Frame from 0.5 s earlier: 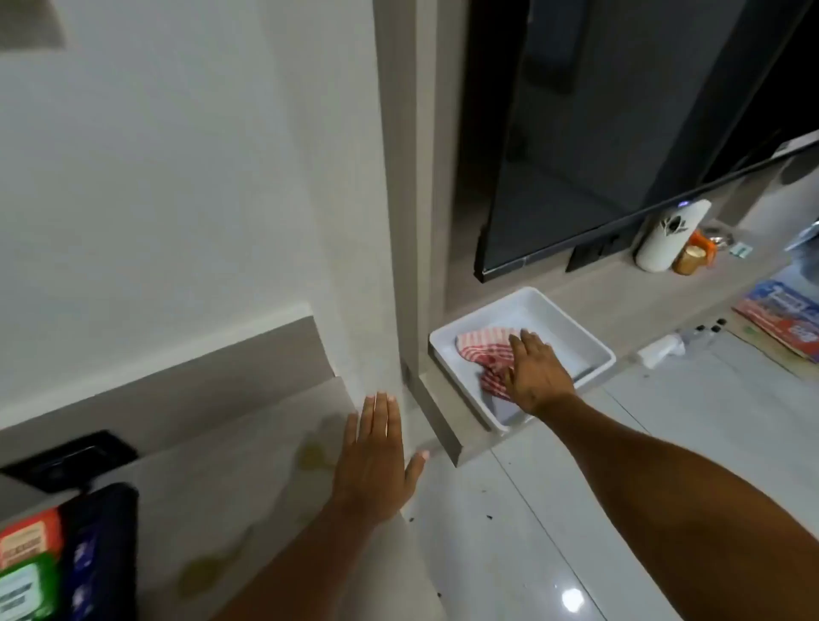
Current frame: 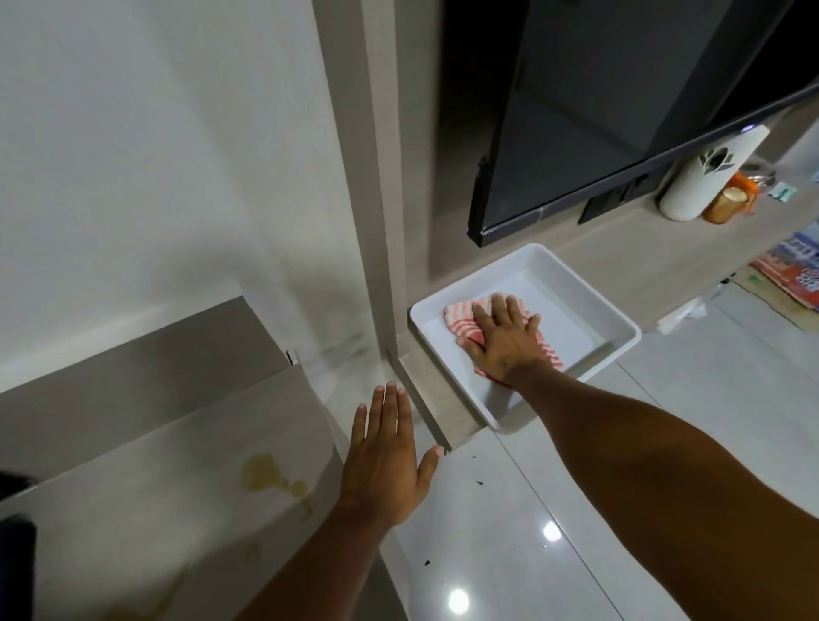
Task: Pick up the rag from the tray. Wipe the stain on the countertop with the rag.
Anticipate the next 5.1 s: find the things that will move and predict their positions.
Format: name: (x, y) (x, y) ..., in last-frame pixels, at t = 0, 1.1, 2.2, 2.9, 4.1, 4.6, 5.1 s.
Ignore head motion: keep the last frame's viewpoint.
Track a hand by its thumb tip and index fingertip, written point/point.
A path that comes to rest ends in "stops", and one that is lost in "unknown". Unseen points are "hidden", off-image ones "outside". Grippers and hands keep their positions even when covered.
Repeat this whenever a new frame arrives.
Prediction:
red and white striped rag: (499, 335) outside outside (300, 612) (183, 526) (152, 600) outside
left hand: (440, 444)/(400, 385) outside outside outside outside outside outside
right hand: (463, 337)/(476, 302) outside/(312, 598) outside outside/(259, 592) (113, 589)/(133, 516) outside/(84, 610) outside

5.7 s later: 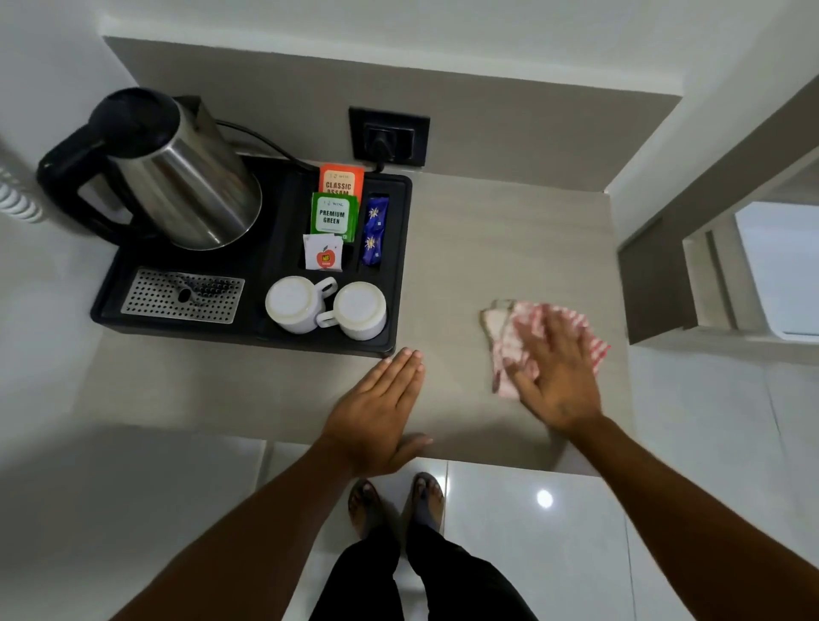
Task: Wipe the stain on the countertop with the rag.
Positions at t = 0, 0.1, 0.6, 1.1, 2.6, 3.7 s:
red and white striped rag: (540, 346) (551, 323) (605, 413) (560, 407) (590, 237) (703, 291)
left hand: (430, 431)/(416, 363) (431, 431)/(417, 363) (430, 432)/(415, 362) (428, 450)/(409, 366) (457, 435)/(442, 357) (567, 401)/(542, 316)
right hand: (513, 361)/(517, 324) (515, 330)/(534, 297) (571, 415)/(583, 384) (523, 408)/(538, 377) (558, 226)/(575, 210) (697, 322)/(705, 290)

